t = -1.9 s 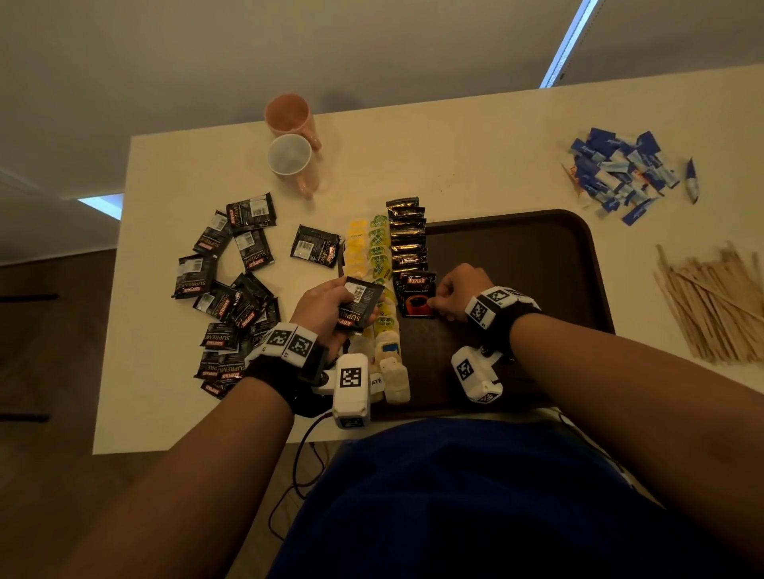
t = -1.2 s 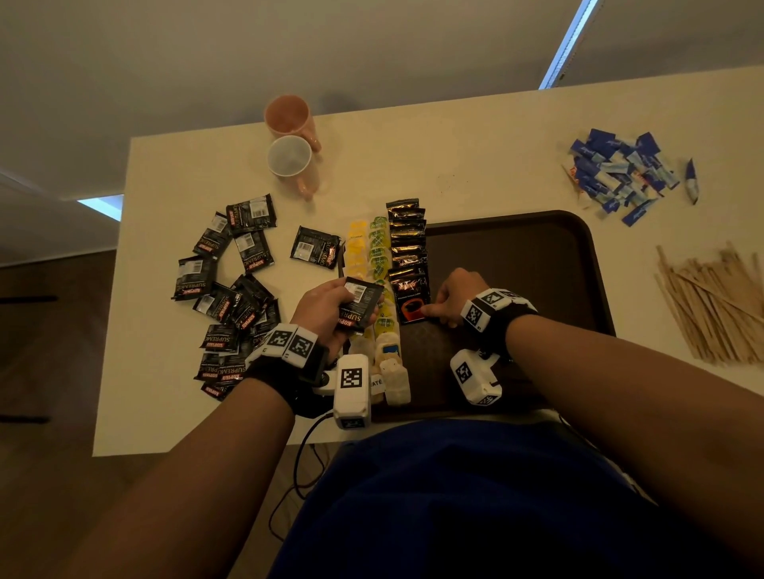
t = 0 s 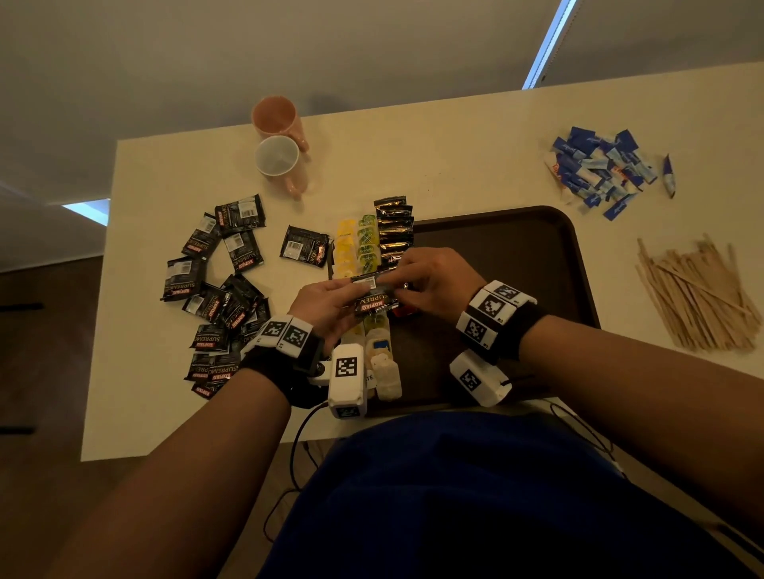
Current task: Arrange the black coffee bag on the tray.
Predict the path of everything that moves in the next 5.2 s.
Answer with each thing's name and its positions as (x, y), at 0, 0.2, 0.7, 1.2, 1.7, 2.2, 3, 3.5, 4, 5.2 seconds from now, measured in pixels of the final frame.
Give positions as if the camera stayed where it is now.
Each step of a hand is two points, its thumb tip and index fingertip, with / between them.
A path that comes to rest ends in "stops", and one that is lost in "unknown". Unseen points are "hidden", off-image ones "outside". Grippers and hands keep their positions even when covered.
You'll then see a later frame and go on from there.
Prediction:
black coffee bag: (374, 294) (384, 283) (406, 310) stops
bunch of black coffee bags: (233, 301) (233, 301) (233, 301) (233, 301) (233, 301) (233, 301) (233, 301) (237, 296) (249, 284) (324, 282)
left hand: (367, 284)/(367, 284) (359, 273)/(367, 288) (329, 294)/(338, 296) (319, 296)/(328, 298) (310, 297)/(321, 297) (308, 295)/(318, 295) (242, 316)/(243, 312) (259, 320)/(229, 284) (249, 298)/(241, 282) (322, 308)/(325, 269)
right hand: (392, 292)/(375, 275) (399, 279)/(387, 271) (415, 305)/(421, 312) (408, 302)/(427, 312) (419, 285)/(421, 276) (410, 258)/(407, 235) (355, 250)/(351, 254) (306, 284)/(303, 291) (321, 281)/(316, 286) (331, 254)/(328, 268)

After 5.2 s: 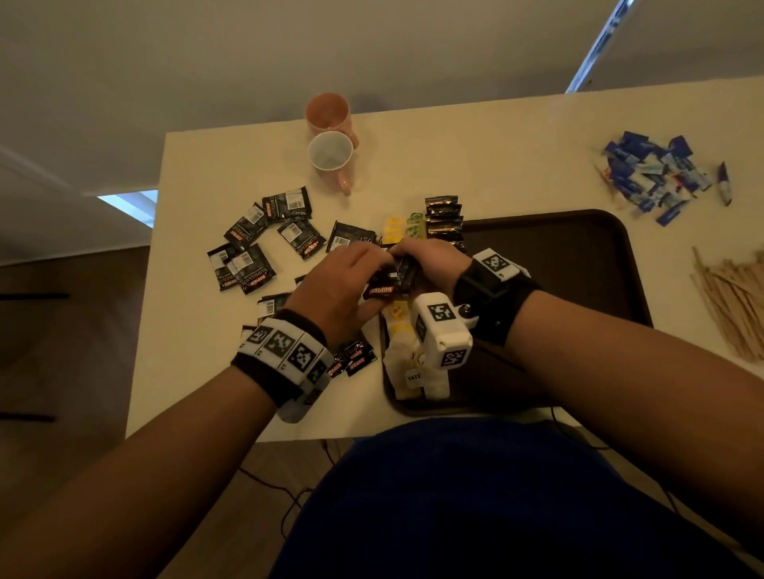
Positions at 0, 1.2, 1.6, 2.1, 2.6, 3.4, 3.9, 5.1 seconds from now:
bunch of black coffee bags: (387, 277) (392, 229) (417, 217) (475, 255) (441, 266) (415, 288) (406, 296) (408, 305)
black coffee bag: hidden hidden hidden hidden hidden (480, 285) (481, 318) (481, 316)
left hand: (385, 303)/(390, 263) (414, 238)/(416, 227) (430, 218)/(443, 218) (500, 249)/(489, 238) (462, 261)/(454, 248) (439, 281)/(432, 271) (421, 297)/(415, 292) (433, 304)/(425, 289)
right hand: (393, 249)/(388, 263) (406, 255)/(401, 256) (446, 259)/(450, 182) (496, 304)/(472, 215) (453, 311)/(438, 228) (458, 289)/(461, 281) (478, 323)/(479, 322) (452, 293)/(454, 296)

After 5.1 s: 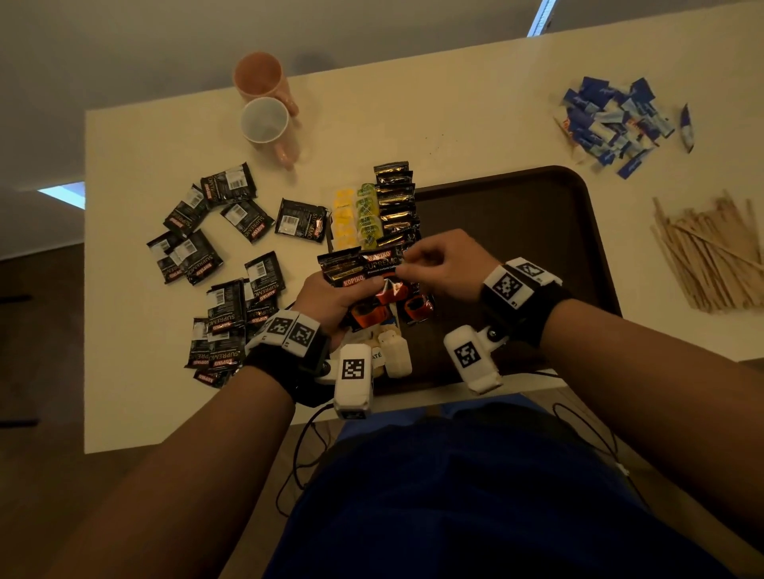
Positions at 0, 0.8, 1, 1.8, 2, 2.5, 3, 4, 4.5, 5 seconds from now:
bunch of black coffee bags: (356, 284) (348, 290) (347, 291) (356, 295) (363, 297) (349, 298) (357, 296) (370, 297) (351, 290) (357, 289)
black coffee bag: (386, 275) (420, 311) (416, 293) (414, 308) (414, 308) hidden hidden hidden hidden hidden
black coffee bag: hidden hidden hidden hidden (381, 314) (413, 306) (413, 317) (415, 329) stops
black coffee bag: hidden hidden hidden hidden hidden hidden hidden (382, 305) (385, 303) (424, 335)
left hand: (381, 281)/(373, 266) (358, 295)/(356, 274) (356, 294)/(354, 276) (367, 300)/(362, 283) (377, 299)/(368, 281) (357, 312)/(365, 285) (363, 306)/(364, 286) (355, 270)/(375, 278) (340, 277)/(355, 290) (333, 270)/(347, 282)
right hand: (399, 269)/(404, 271) (436, 311)/(443, 312) (428, 298)/(436, 296) (422, 274)/(431, 283) (400, 281)/(400, 281) (434, 292)/(435, 287) (427, 308)/(434, 309) (397, 297)/(401, 289) (404, 286)/(406, 282) (440, 324)/(444, 321)

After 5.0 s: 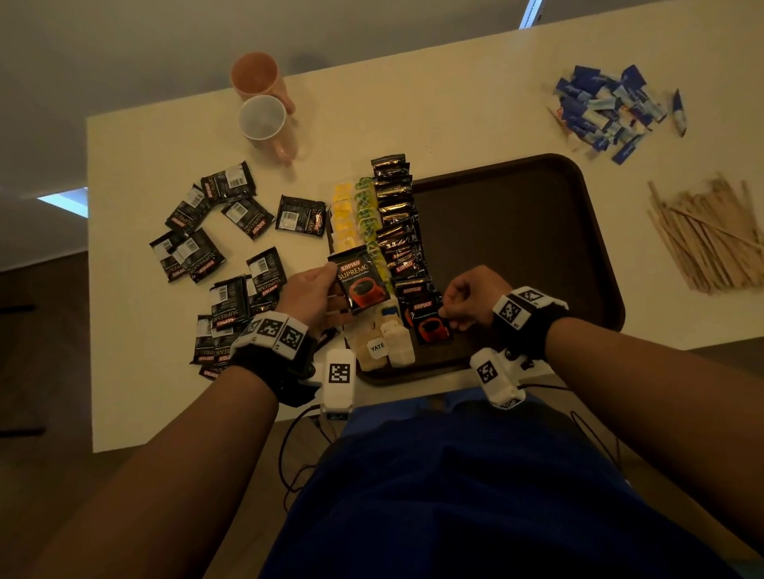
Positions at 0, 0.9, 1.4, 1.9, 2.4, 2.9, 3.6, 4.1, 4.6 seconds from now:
black coffee bag: (358, 279) (369, 280) (417, 302) (425, 314) (425, 314) (414, 323) stops
bunch of black coffee bags: hidden hidden hidden (312, 334) (312, 334) (312, 334) (300, 301) (329, 260) (350, 261)
left hand: (334, 261)/(349, 272) (353, 273)/(360, 273) (376, 284)/(384, 276) (350, 281)/(362, 280) (336, 285)/(347, 284) (290, 310)/(281, 292) (314, 321)/(306, 287) (327, 252)/(325, 254) (351, 248)/(350, 249)
right hand: (442, 313)/(446, 309) (436, 289)/(446, 296) (438, 299)/(435, 296) (440, 312)/(449, 314) (438, 313)/(448, 313) (408, 284)/(424, 290) (373, 301)/(399, 313) (349, 270)/(343, 232) (412, 250)/(405, 237)

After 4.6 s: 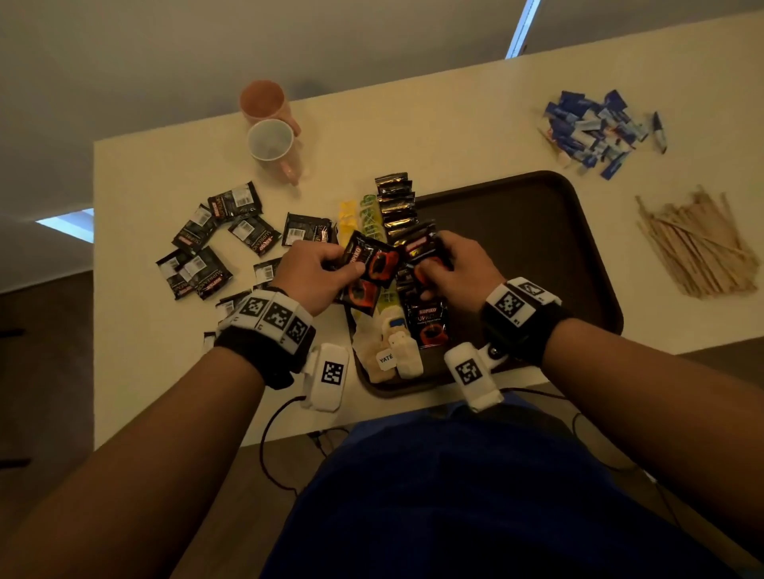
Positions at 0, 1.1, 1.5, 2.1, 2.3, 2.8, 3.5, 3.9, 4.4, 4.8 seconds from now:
bunch of black coffee bags: (365, 272) (369, 280) (377, 286) (365, 271) (378, 250) (400, 228) (401, 230) hidden hidden hidden
black coffee bag: (425, 254) (432, 341) stops
black coffee bag: hidden hidden (393, 274) (443, 214) (443, 200) (427, 190) (426, 201) (428, 185) stops
black coffee bag: hidden hidden hidden (362, 274) (373, 258) (391, 245) (392, 246) (407, 234) (433, 205) (429, 203)
left hand: (362, 261)/(360, 263) (362, 272)/(362, 272) (376, 279)/(379, 275) (368, 277)/(366, 233) (377, 256)/(367, 222) (394, 242)/(382, 215) (395, 245)/(386, 228) (411, 227)/(408, 212) (377, 225)/(380, 210) (369, 231)/(372, 219)
right hand: (420, 263)/(413, 250) (450, 341)/(458, 341) (416, 270)/(415, 263) (455, 225)/(452, 214) (454, 208)/(459, 202) (434, 195)/(443, 199) (441, 206)/(449, 209) (432, 237)/(428, 231) (446, 214)/(450, 210) (438, 207)/(445, 211)

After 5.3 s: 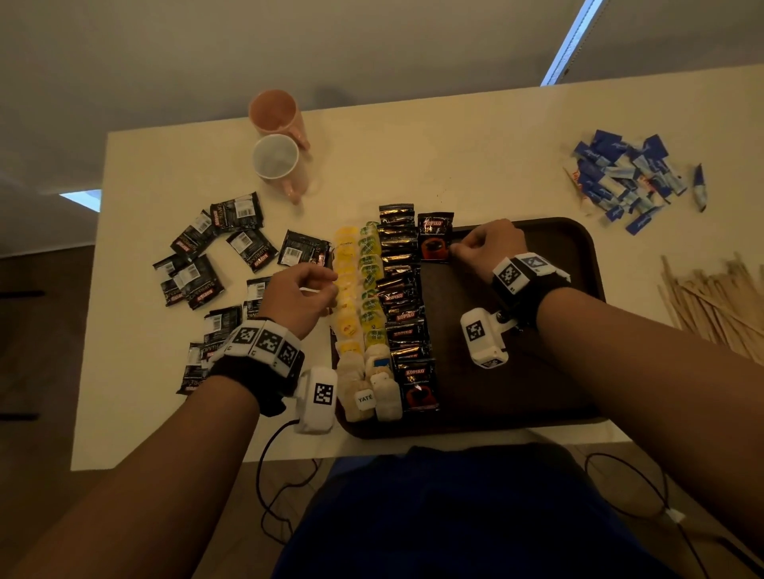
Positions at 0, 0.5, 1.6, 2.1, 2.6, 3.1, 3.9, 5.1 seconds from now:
bunch of black coffee bags: (211, 343) (215, 372) (210, 359) (202, 363) (179, 363) (157, 350) (345, 312) (371, 269)
left hand: (333, 286)/(336, 278) (246, 394)/(211, 335) (238, 400)/(200, 342) (241, 380)/(215, 352) (206, 377)/(199, 355) (158, 287)/(206, 299) (356, 281)/(371, 284) (373, 264)/(384, 266)
right hand: (453, 244)/(459, 250) (315, 320)/(330, 327) (250, 381)/(239, 329) (233, 366)/(221, 328) (212, 349)/(217, 340) (190, 364)/(170, 312) (393, 309)/(363, 276) (444, 239)/(456, 251)

